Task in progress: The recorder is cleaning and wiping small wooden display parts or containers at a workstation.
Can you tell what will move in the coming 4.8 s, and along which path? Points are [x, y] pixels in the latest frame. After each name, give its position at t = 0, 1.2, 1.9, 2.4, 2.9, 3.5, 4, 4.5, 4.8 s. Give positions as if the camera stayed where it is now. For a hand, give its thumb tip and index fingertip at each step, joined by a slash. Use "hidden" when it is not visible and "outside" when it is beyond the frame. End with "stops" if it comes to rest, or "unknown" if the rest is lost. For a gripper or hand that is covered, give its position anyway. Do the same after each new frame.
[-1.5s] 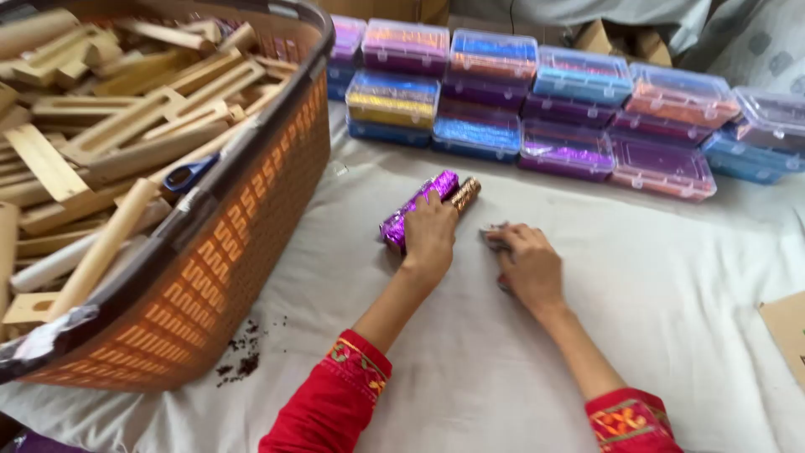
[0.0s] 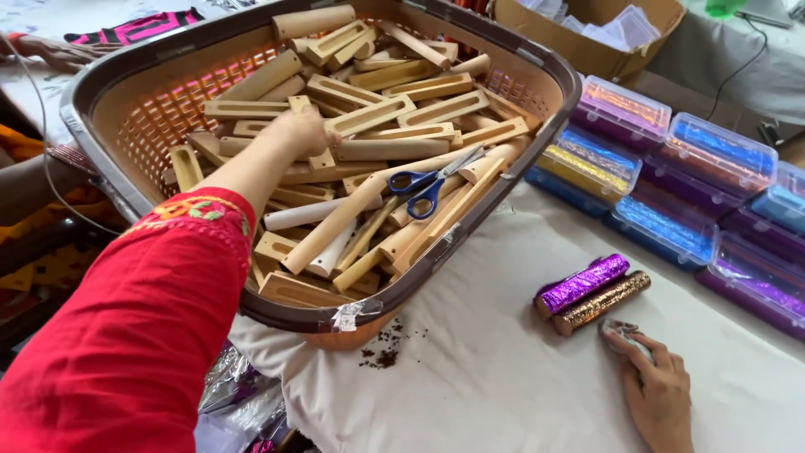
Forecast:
small grey patterned rag: [621, 337] [613, 342] [615, 347] [620, 348] [611, 353] [611, 354] [593, 365] [599, 357] [606, 346]
slotted wooden holder: hidden [273, 132] [266, 131] [278, 114] [308, 75] [230, 85] [330, 86] [322, 100] [322, 101]
pale slotted wooden holder: hidden hidden hidden hidden [414, 166] [434, 160] stops
left hand: [340, 140]/[307, 113] [280, 167]/[274, 138] [287, 150]/[297, 123] [289, 132]/[287, 117] [350, 92]/[337, 65] [270, 86]/[272, 70] [352, 90]/[353, 79] [349, 99]/[351, 79] [365, 113]/[360, 92]
right hand: [624, 362]/[612, 335] [618, 366]/[604, 336] [616, 377]/[603, 347] [622, 378]/[610, 349] [616, 378]/[604, 350] [615, 383]/[604, 356] [594, 382]/[588, 366] [598, 378]/[591, 358] [609, 376]/[599, 350]

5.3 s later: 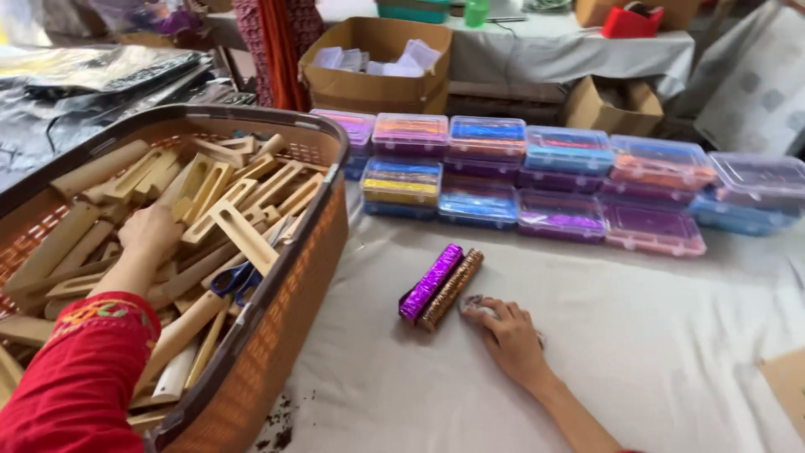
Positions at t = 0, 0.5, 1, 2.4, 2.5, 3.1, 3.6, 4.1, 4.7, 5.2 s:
small grey patterned rag: [475, 306] [465, 309] [587, 369] [564, 350] [550, 353] [523, 374] [512, 369] [517, 364] [553, 355] [571, 350]
slotted wooden holder: [130, 196] [132, 143] [466, 361] [454, 377] stops
slotted wooden holder: hidden [169, 145] [540, 359] [545, 356] [546, 352] [553, 356] [549, 358] stops
left hand: [187, 224]/[170, 218] [96, 167]/[68, 149] [509, 359]/[497, 338] [527, 390]/[508, 366] [526, 388]/[509, 364] [520, 393]/[515, 355] [505, 379]/[501, 339] [517, 387]/[505, 345] [524, 389]/[506, 352] [526, 389]/[508, 354]
right hand: [484, 329]/[468, 312] [474, 327]/[459, 320] [593, 374]/[582, 372] [575, 365]/[561, 346] [567, 366]/[549, 351] [547, 387]/[530, 362] [542, 387]/[514, 365] [548, 385]/[518, 362] [570, 372]/[558, 357] [583, 369]/[565, 353]

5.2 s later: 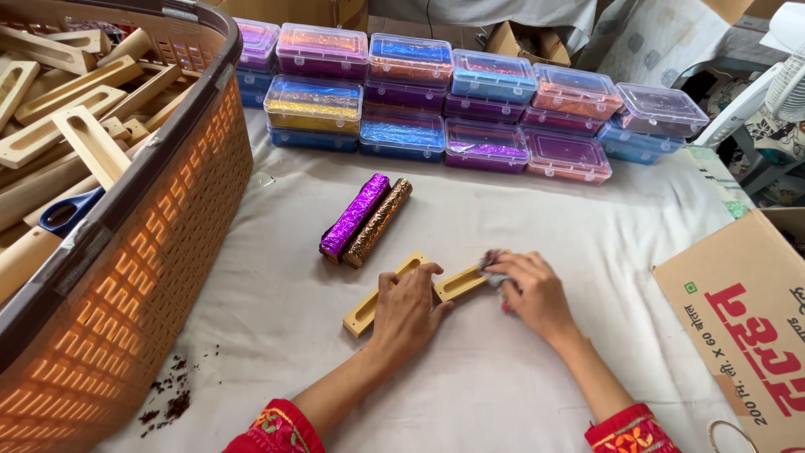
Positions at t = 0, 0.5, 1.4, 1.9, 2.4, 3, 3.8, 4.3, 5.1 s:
small grey patterned rag: [494, 268] [491, 259] [496, 258] [498, 258] [496, 251] [454, 280] [478, 272] [459, 279] [497, 263]
right hand: [505, 284]/[489, 270] [509, 284]/[488, 260] [509, 282]/[492, 260] [509, 276]/[493, 255] [511, 275]/[496, 253] [474, 296]/[464, 280] [492, 286]/[481, 270] [477, 291]/[464, 275] [511, 278]/[498, 263]

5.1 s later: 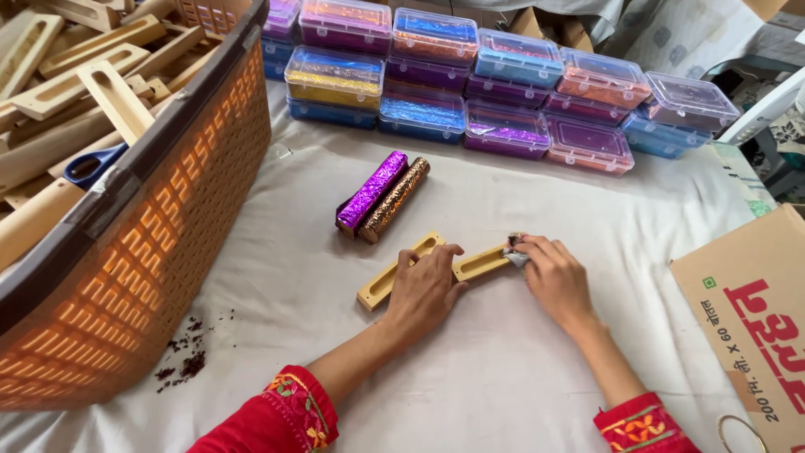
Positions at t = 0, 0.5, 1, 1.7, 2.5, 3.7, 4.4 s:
small grey patterned rag: [516, 249] [505, 252] [480, 245] [516, 243] [494, 259] [521, 255] [482, 269]
right hand: [529, 265]/[516, 249] [517, 270]/[504, 254] [502, 270]/[486, 251] [530, 266]/[514, 247] [509, 277]/[499, 261] [528, 265]/[516, 251] [494, 284]/[484, 265]

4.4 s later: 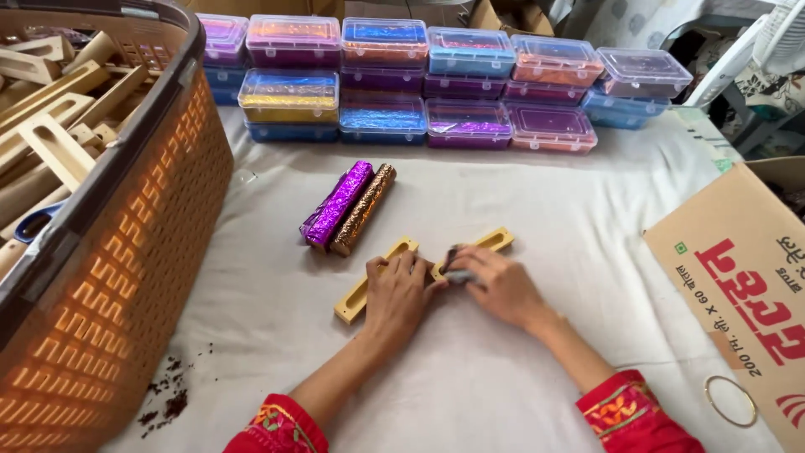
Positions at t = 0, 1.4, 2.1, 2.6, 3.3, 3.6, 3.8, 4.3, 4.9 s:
small grey patterned rag: [458, 266] [480, 242] [463, 258] [485, 233] [452, 255] [452, 256] [451, 255] [453, 258] [487, 231]
right hand: [472, 279]/[459, 261] [501, 267]/[485, 250] [476, 281]/[462, 261] [498, 249]/[484, 231] [469, 277]/[446, 254] [470, 277]/[447, 255] [468, 277]/[447, 254] [471, 279]/[448, 257] [507, 255]/[488, 233]

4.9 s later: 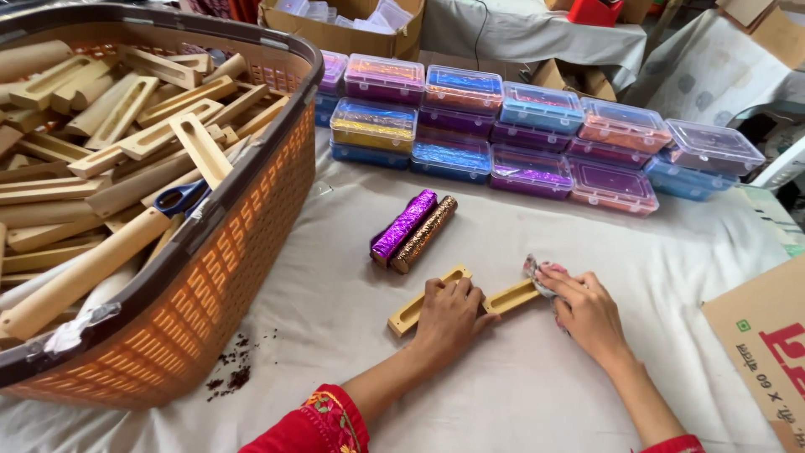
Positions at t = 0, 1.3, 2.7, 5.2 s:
small grey patterned rag: [542, 274] [543, 295] [501, 281] [521, 284]
right hand: [559, 301]/[542, 276] [551, 305]/[540, 290] [520, 314]/[505, 290] [532, 309]/[520, 289]

